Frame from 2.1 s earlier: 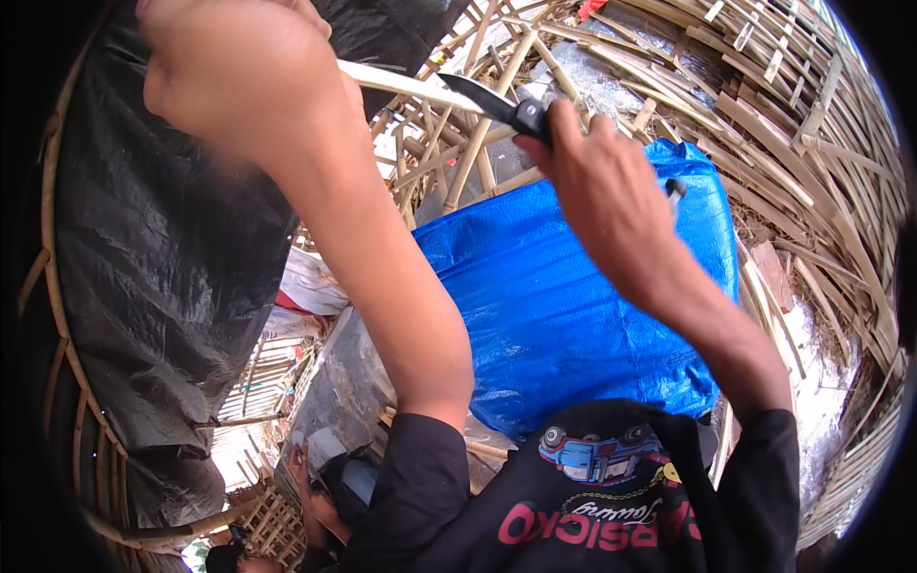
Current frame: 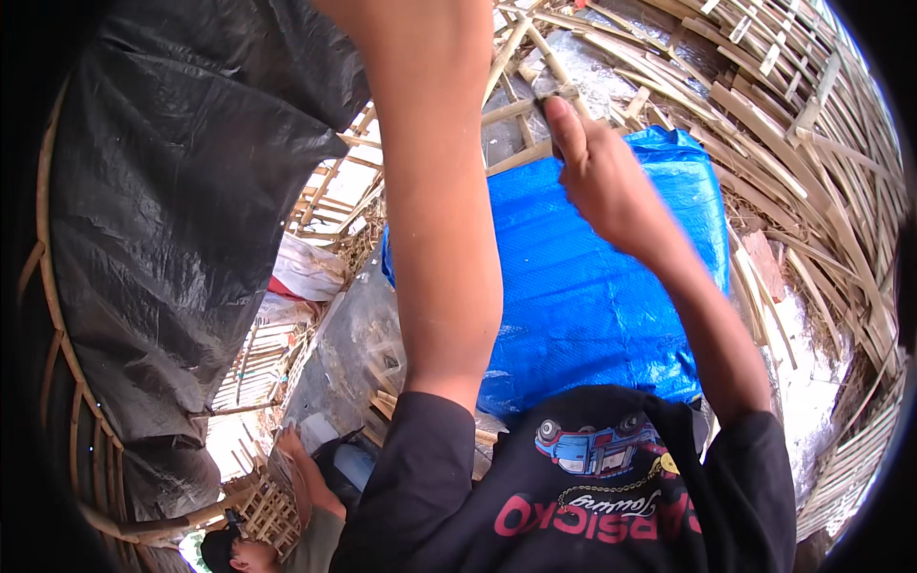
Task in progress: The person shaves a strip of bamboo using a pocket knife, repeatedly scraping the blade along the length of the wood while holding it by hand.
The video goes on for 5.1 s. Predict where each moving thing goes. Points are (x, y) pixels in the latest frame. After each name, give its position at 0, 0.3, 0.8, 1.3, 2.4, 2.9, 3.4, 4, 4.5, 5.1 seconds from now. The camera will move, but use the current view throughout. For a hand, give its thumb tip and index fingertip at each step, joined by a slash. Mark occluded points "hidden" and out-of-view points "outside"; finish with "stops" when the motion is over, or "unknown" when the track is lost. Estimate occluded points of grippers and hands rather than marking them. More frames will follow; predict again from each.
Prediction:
pale bamboo strip: hidden hidden (468, 72) (482, 58) (478, 36) (482, 62) (437, 46) (452, 92) (485, 78) (472, 125)
black pocket knife: (547, 103) (552, 88) (549, 99) (643, 4) (515, 82) (505, 102) (510, 144) (535, 154) (578, 125) (523, 179)
right hand: (550, 105)/(565, 157) (562, 101)/(582, 145) (538, 101)/(590, 131) (643, 8)/(662, 74) (519, 103)/(541, 138) (514, 109)/(541, 152) (509, 157)/(541, 184) (524, 178)/(572, 166) (592, 123)/(563, 182) (511, 193)/(552, 203)

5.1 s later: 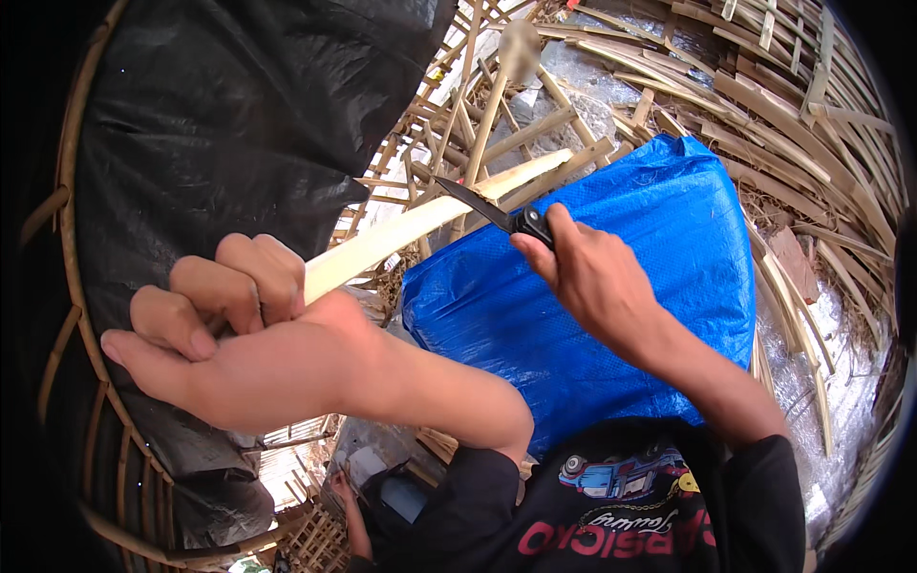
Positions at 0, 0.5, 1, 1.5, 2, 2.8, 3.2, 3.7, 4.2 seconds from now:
pale bamboo strip: (437, 213) (427, 221) (435, 200) (424, 204) (405, 215) (393, 255) (450, 234) (433, 248) (464, 221)
black pocket knife: (530, 223) (573, 99) (586, 223) (576, 228) (523, 241) (559, 224) (553, 229) (601, 127) (600, 191)
left hand: (119, 328)/(205, 351) (126, 341)/(217, 361) (152, 285)/(193, 337) (155, 280)/(193, 329) (116, 311)/(204, 331) (119, 378)/(232, 389) (121, 389)/(236, 392) (121, 359)/(233, 349) (146, 406)/(257, 405)
right hand: (517, 242)/(564, 243) (561, 120)/(610, 151) (598, 195)/(587, 245) (607, 232)/(566, 240) (534, 278)/(532, 273) (542, 251)/(560, 264) (548, 251)/(564, 262) (614, 154)/(630, 166) (594, 227)/(609, 236)

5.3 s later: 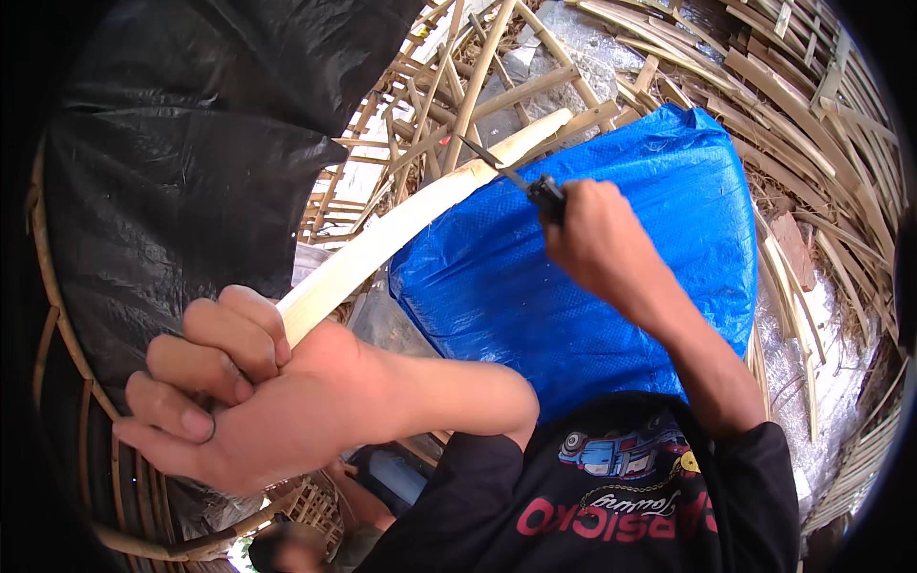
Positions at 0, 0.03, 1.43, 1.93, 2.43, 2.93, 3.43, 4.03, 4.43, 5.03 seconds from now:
pale bamboo strip: (430, 202) (427, 203) (428, 259) (290, 74) (424, 35) (409, 22) (380, 30) (370, 62) (375, 73) (375, 78)
black pocket knife: (543, 193) (546, 188) (532, 224) (560, 141) (642, 110) (478, 33) (490, 55) (460, 76) (424, 88) (442, 108)
left hand: (123, 433)/(211, 433) (125, 433)/(209, 431) (161, 444)/(259, 457) unknown
right hand: (542, 228)/(562, 237) (547, 224)/(567, 232) (536, 245)/(558, 257) (548, 116)/(547, 195) (654, 74)/(628, 158) (480, 2)/(510, 115) (482, 48)/(525, 134) (450, 67)/(504, 151) (431, 90)/(500, 167) (429, 117)/(487, 183)

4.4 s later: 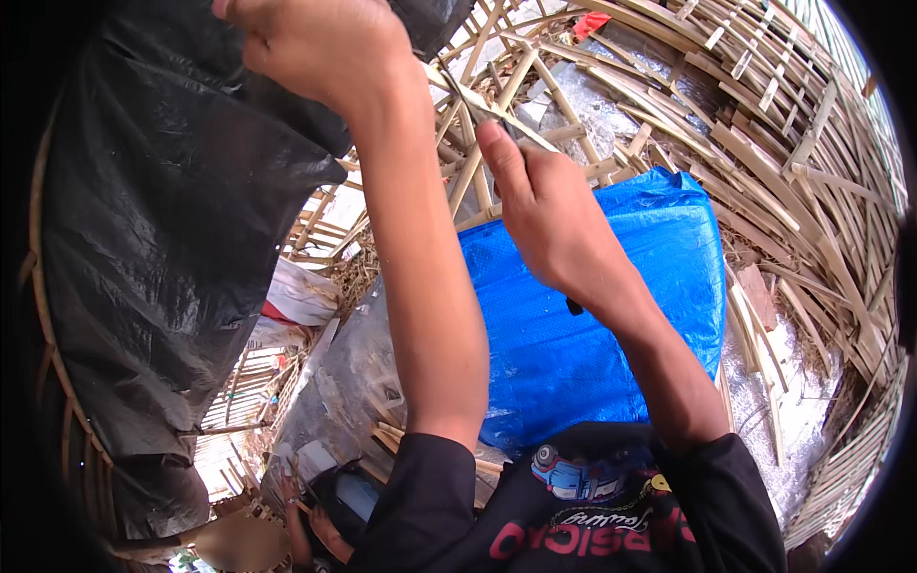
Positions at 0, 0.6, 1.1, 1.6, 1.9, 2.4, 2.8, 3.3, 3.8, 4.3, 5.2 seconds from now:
pale bamboo strip: (473, 99) (477, 103) (486, 129) (493, 147) (486, 156) (484, 176) (486, 186) (497, 202) (510, 209) (493, 199) (486, 224)
black pocket knife: (487, 122) (506, 142) (513, 164) (526, 184) (503, 209) (507, 203) (516, 213) (521, 225) (561, 194) (500, 232) (521, 244)
left hand: (224, 11)/(293, 20) (231, 19)/(286, 45) (236, 63)/(285, 102) (218, 107)/(277, 145) (204, 137)/(270, 172) (202, 201)/(282, 228) (202, 220)/(286, 251) (223, 228)/(301, 281) (236, 269)/(326, 326) (218, 265)/(296, 310) (236, 302)/(311, 343)
right hand: (498, 124)/(533, 201) (501, 147)/(524, 212) (512, 186)/(515, 206) (521, 198)/(539, 239) (508, 217)/(528, 247) (503, 227)/(525, 253) (513, 232)/(528, 263) (517, 236)/(538, 267) (554, 203)/(579, 234) (504, 250)/(528, 275) (506, 259)/(539, 274)

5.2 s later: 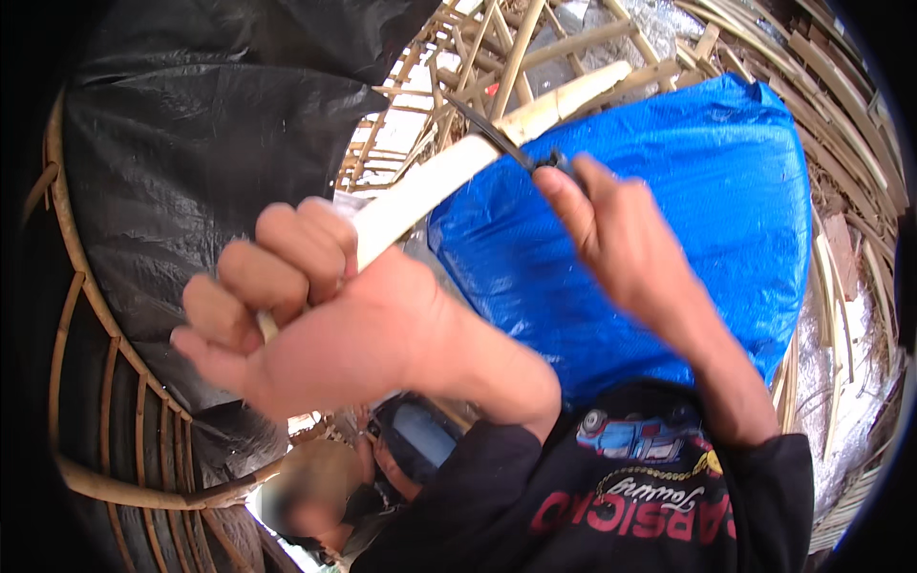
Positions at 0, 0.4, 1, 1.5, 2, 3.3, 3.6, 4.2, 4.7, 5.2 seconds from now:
pale bamboo strip: (476, 152) (479, 140) (479, 137) outside hidden hidden hidden outside outside outside
black pocket knife: (552, 168) (528, 186) (568, 154) (590, 35) outside outside (628, 40) outside (632, 15) outside
left hand: (184, 309)/(263, 333) (179, 308)/(257, 331) (161, 287)/(245, 313) unknown
right hand: (527, 189)/(581, 205) (525, 196)/(576, 213) (540, 176)/(593, 198) (586, 43)/(591, 135) outside/(581, 44) outside/(625, 4) outside/(652, 62) outside/(587, 27) outside/(670, 49) outside/(584, 34)

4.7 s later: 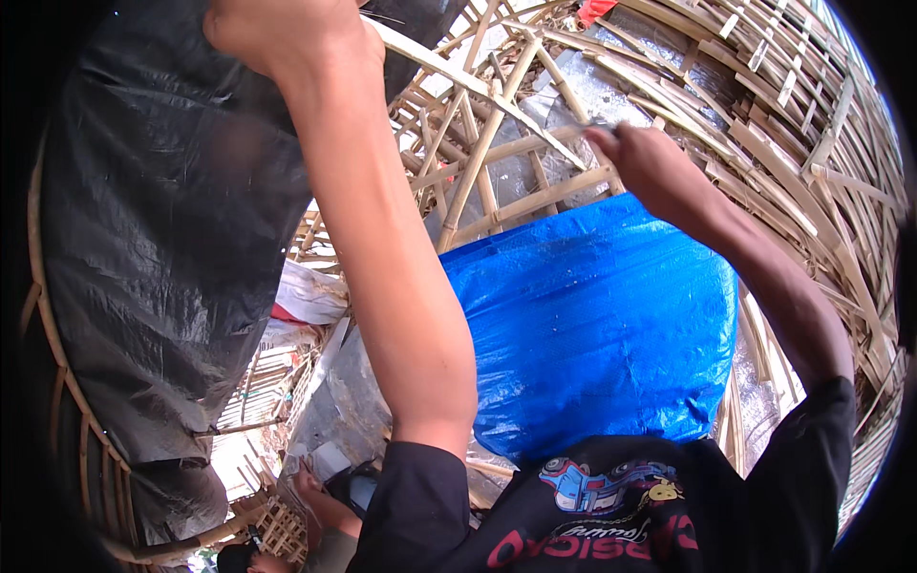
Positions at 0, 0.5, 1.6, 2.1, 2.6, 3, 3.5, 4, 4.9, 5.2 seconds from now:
pale bamboo strip: (473, 83) (445, 64) (493, 151) (480, 212) (494, 208) (483, 236) (505, 258) (509, 262) (497, 277) (507, 280)
black pocket knife: (599, 133) (519, 114) (483, 221) (529, 241) (625, 244) (596, 263) (524, 326) (523, 326) (509, 337) (517, 334)
left hand: outside outside (136, 151)/(193, 202) (178, 278)/(239, 344) (169, 322)/(247, 355) (211, 363)/(287, 384) (261, 436)/(342, 448) (274, 451)/(357, 471) (286, 441)/(354, 468) (299, 470)/(377, 482)
right hand: (590, 119)/(626, 161) (540, 81)/(566, 164) (466, 245)/(507, 258) (534, 242)/(538, 278) (626, 250)/(592, 263) (601, 285)/(569, 284) (530, 349)/(540, 345) (531, 350)/(553, 345) (512, 360)/(542, 350) (520, 359)/(550, 350)

